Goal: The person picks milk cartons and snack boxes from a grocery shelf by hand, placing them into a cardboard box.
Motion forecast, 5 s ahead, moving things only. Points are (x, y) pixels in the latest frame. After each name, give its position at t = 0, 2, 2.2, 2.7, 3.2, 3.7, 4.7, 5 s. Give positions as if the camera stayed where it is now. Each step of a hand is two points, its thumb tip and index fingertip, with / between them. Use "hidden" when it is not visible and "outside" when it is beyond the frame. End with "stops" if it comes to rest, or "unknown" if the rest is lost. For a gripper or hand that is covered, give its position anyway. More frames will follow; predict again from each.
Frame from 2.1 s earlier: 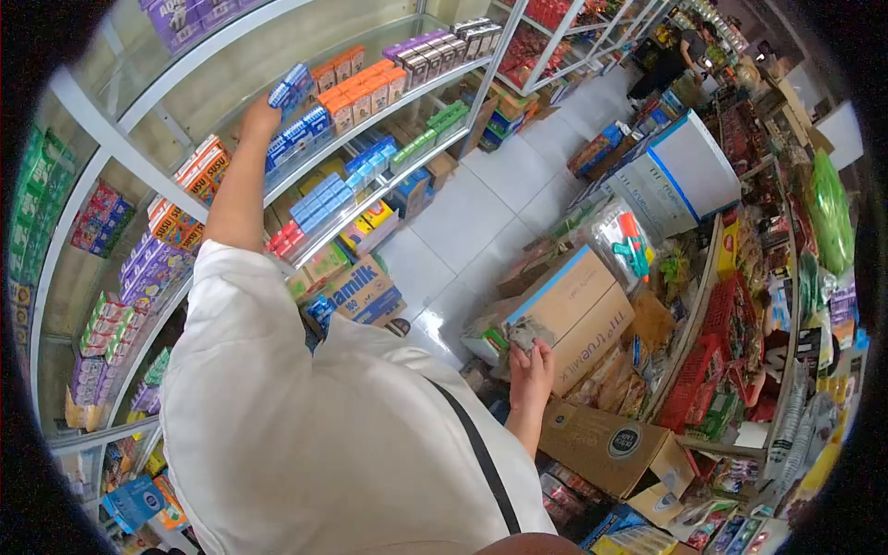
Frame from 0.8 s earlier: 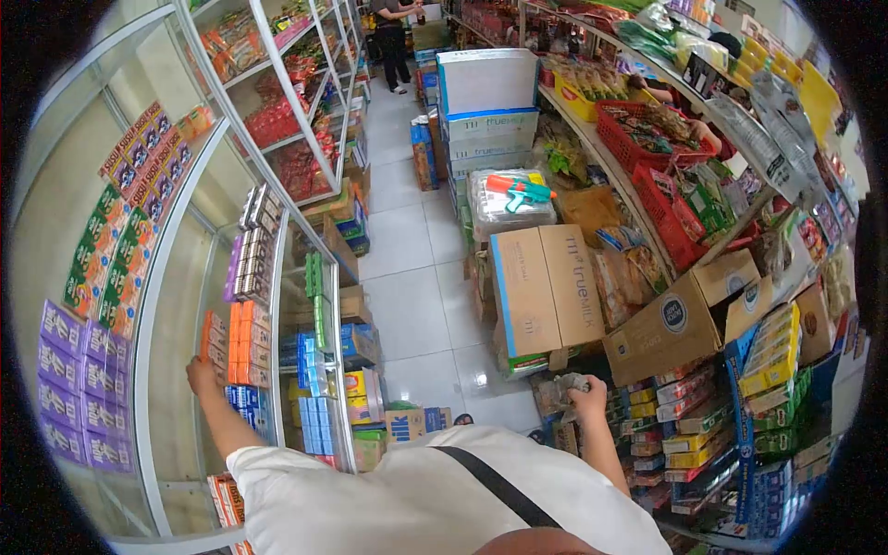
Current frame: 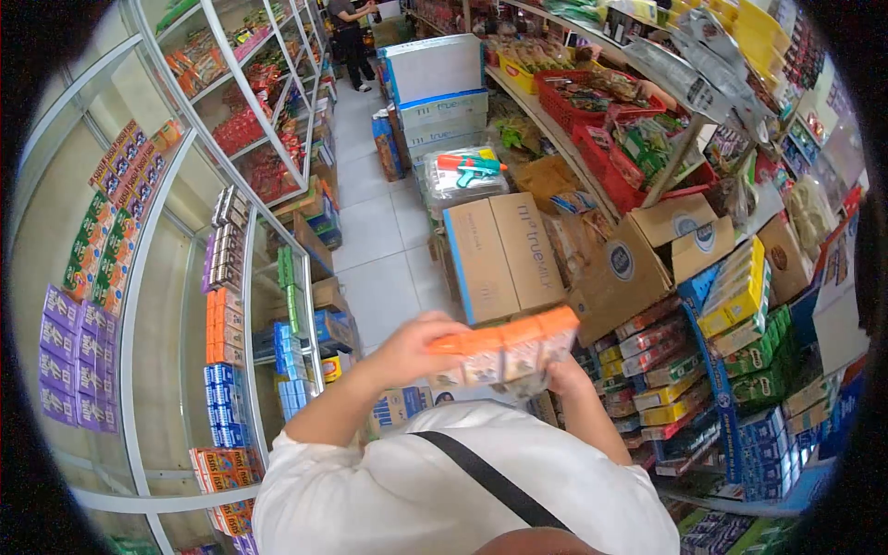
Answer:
orange Nuvi milk carton pack: (502, 350) (587, 363) (576, 356) (596, 339) (541, 354) (564, 351) (609, 372) (633, 381)
grey cleaning cloth: (527, 384) (592, 406) (583, 399) (608, 383) (567, 387) (572, 336) (619, 357) (638, 365)
right hand: (548, 360)/(528, 334) (608, 395)/(605, 371) (599, 386)/(596, 364) (638, 357)/(614, 333) (575, 353)/(563, 345) (552, 374)/(561, 340) (591, 386)/(612, 359) (619, 383)/(632, 360)

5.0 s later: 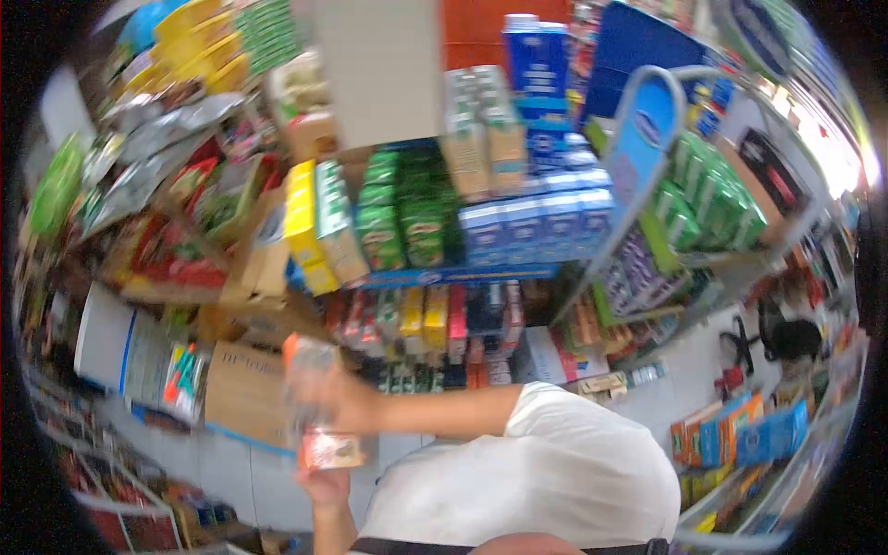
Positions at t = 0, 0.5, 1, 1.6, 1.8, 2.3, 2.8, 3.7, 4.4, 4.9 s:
orange Nuvi milk carton pack: (320, 405) (321, 446) (294, 453) (285, 479) (270, 471) (242, 483) (215, 494) (242, 519) (237, 502) (224, 510)
grey cleaning cloth: (308, 393) (281, 396) (248, 400) (239, 419) (232, 442) (221, 485) (216, 513) (205, 520) (216, 518) (224, 517)
left hand: (299, 467)/(312, 421) (326, 483)/(297, 433) (314, 502)/(261, 458) (236, 525)/(253, 487) (217, 520)/(227, 477) (196, 522)/(209, 499) (198, 515)/(202, 508) (215, 530)/(215, 524) (240, 526)/(232, 526) (220, 533)/(230, 528)
right hand: (318, 418)/(296, 401) (301, 414)/(285, 404) (267, 412)/(253, 405) (249, 423)/(242, 454) (222, 456)/(224, 481) (207, 438)/(207, 447) (217, 503)/(204, 484) (235, 523)/(216, 518) (214, 487)/(210, 479) (251, 525)/(240, 529)

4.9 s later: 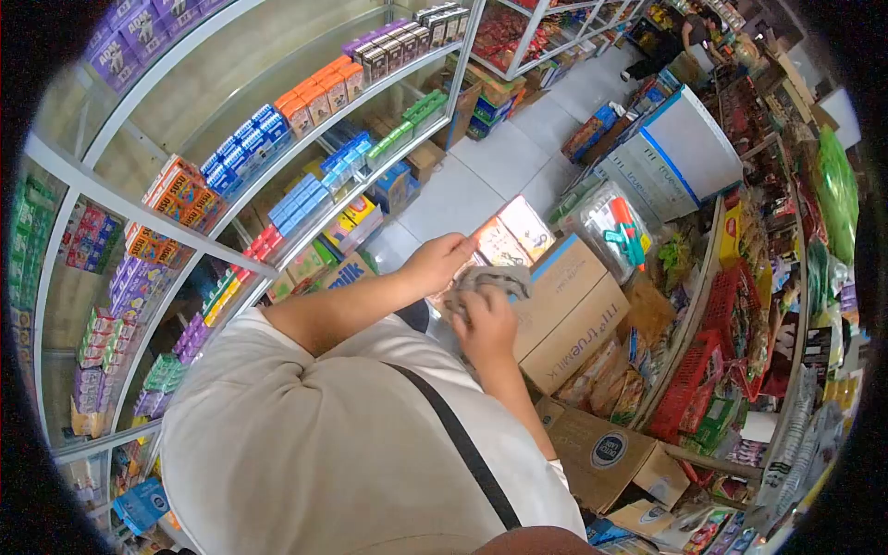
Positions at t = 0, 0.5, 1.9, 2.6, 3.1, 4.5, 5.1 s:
orange Nuvi milk carton pack: (493, 253) (507, 227) (314, 69) (319, 63) stops
purple milk carton pack: (376, 36) (376, 36) (376, 36) (376, 36) (376, 36) outside (515, 82)
grey cleaning cloth: (488, 284) (504, 274) (541, 269) (530, 292) (543, 298) (551, 238) (565, 210)
left hand: (473, 244)/(470, 251) (485, 212)/(490, 227) (319, 61)/(302, 54) (349, 54)/(338, 33) (411, 70)/(402, 57) outside (519, 46)/(522, 50)
right hand: (458, 315)/(462, 297) (485, 290)/(501, 283) (540, 270)/(548, 268) (535, 293)/(542, 291) (549, 301)/(556, 302) (547, 238)/(554, 240) (593, 222)/(586, 212)

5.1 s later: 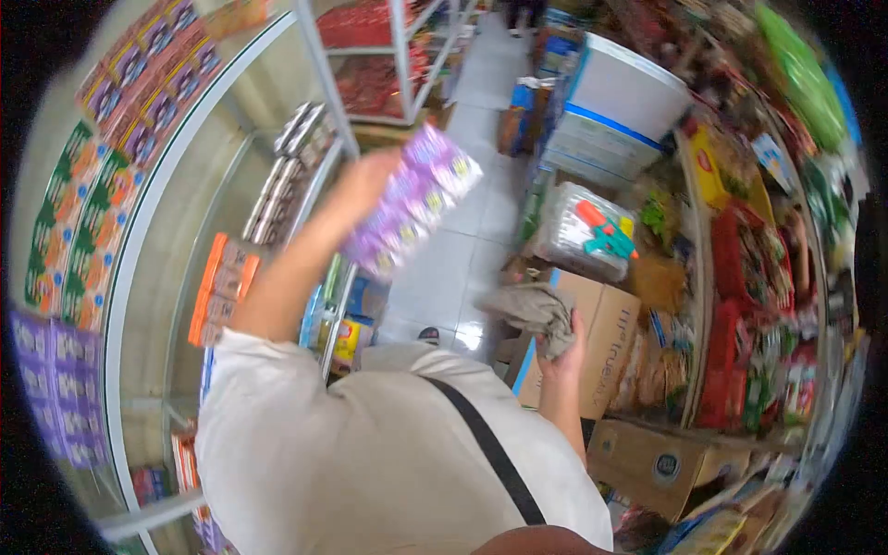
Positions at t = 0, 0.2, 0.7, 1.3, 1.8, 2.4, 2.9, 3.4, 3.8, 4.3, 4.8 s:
purple milk carton pack: (412, 203) (543, 317) (583, 383) (597, 386) (598, 368) (586, 409) (597, 431) (584, 446) (567, 442) (640, 397) (597, 420)
grey cleaning cloth: (536, 312) (548, 352) (585, 404) (641, 348) (612, 389) (647, 367) (657, 405) (622, 452) (581, 465) (613, 450) (654, 409)
left hand: (391, 161)/(398, 156) (542, 275)/(544, 283) (586, 378)/(592, 360) (592, 358)/(607, 357) (589, 338)/(612, 354) (590, 376)/(604, 384) (605, 410)/(608, 408) (587, 437)/(604, 421) (580, 431)/(585, 422) (573, 361)/(609, 379) (601, 393)/(603, 427)
right hand: (570, 310)/(558, 301) (575, 334)/(581, 318) (594, 399)/(603, 382) (611, 386)/(631, 359) (620, 387)/(635, 373) (638, 381)/(651, 365) (654, 410)/(669, 402) (649, 445)/(648, 410) (585, 470)/(612, 432) (619, 437)/(645, 428) (640, 412)/(654, 404)

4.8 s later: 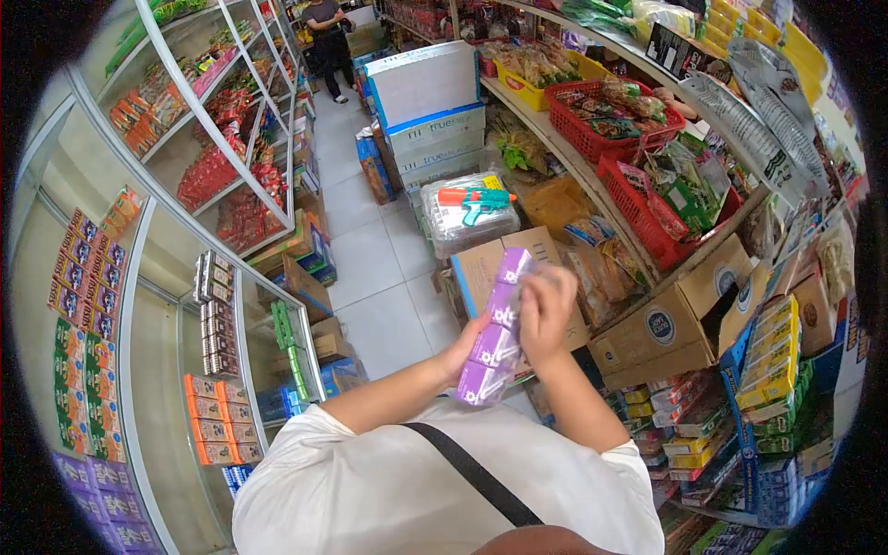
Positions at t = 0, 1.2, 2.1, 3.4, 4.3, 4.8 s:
purple milk carton pack: (495, 329) (483, 324) (485, 350) (473, 310) (447, 362) (167, 366)
grey cleaning cloth: (534, 283) hidden (525, 355) (510, 316) (516, 395) (457, 349)
left hand: (482, 307)/(522, 334) (465, 301)/(487, 297) (471, 347)/(505, 315) (436, 294)/(484, 289) (429, 366)/(449, 356) (182, 361)/(173, 355)
right hand: (522, 295)/(529, 279) (477, 328)/(475, 315) (522, 295)/(508, 298) (527, 283)/(511, 285) (487, 369)/(476, 356) (437, 317)/(432, 326)

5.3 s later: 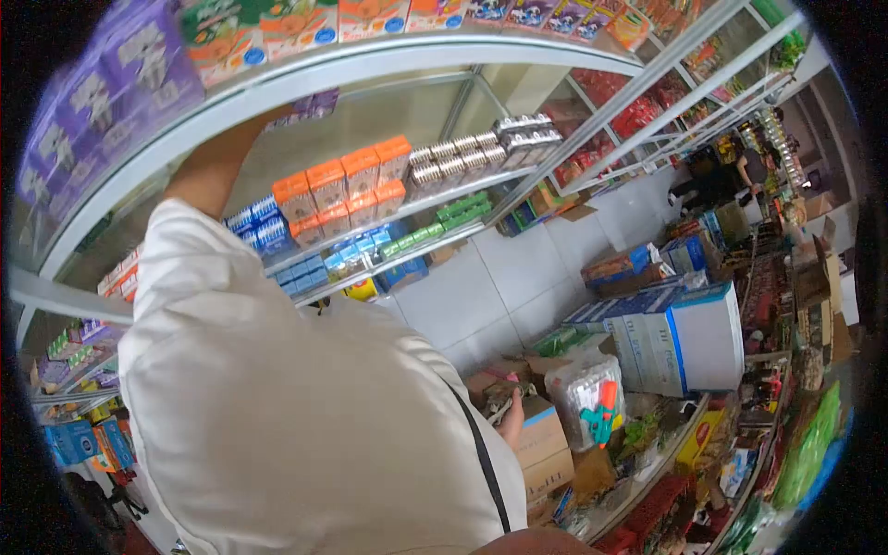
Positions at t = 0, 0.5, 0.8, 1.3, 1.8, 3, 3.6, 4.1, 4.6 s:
purple milk carton pack: (302, 108) hidden hidden hidden hidden (281, 106) stops
black and white milk carton pack: (522, 125) (522, 125) (522, 125) (522, 125) (519, 126) (564, 114) (540, 511) (513, 520) (549, 507)
grey cleaning cloth: (499, 401) (504, 371) (497, 370) (493, 374) (473, 428) (467, 463) (494, 521) (512, 532) (531, 544)
left hand: (302, 109)/(292, 102) (327, 92)/(317, 85) (368, 87)/(359, 78) (475, 107)/(475, 95) (527, 128)/(520, 112) (551, 126)/(557, 106) (549, 524)/(574, 501) (525, 532)/(521, 533) (575, 499)/(565, 526)
right hand: (517, 390)/(505, 385) (529, 347)/(521, 348) (520, 349)/(512, 350) (513, 358)/(505, 358) (500, 416)/(489, 415) (495, 451)/(485, 449) (538, 522)/(543, 492) (526, 543)/(529, 528) (515, 539)/(536, 541)

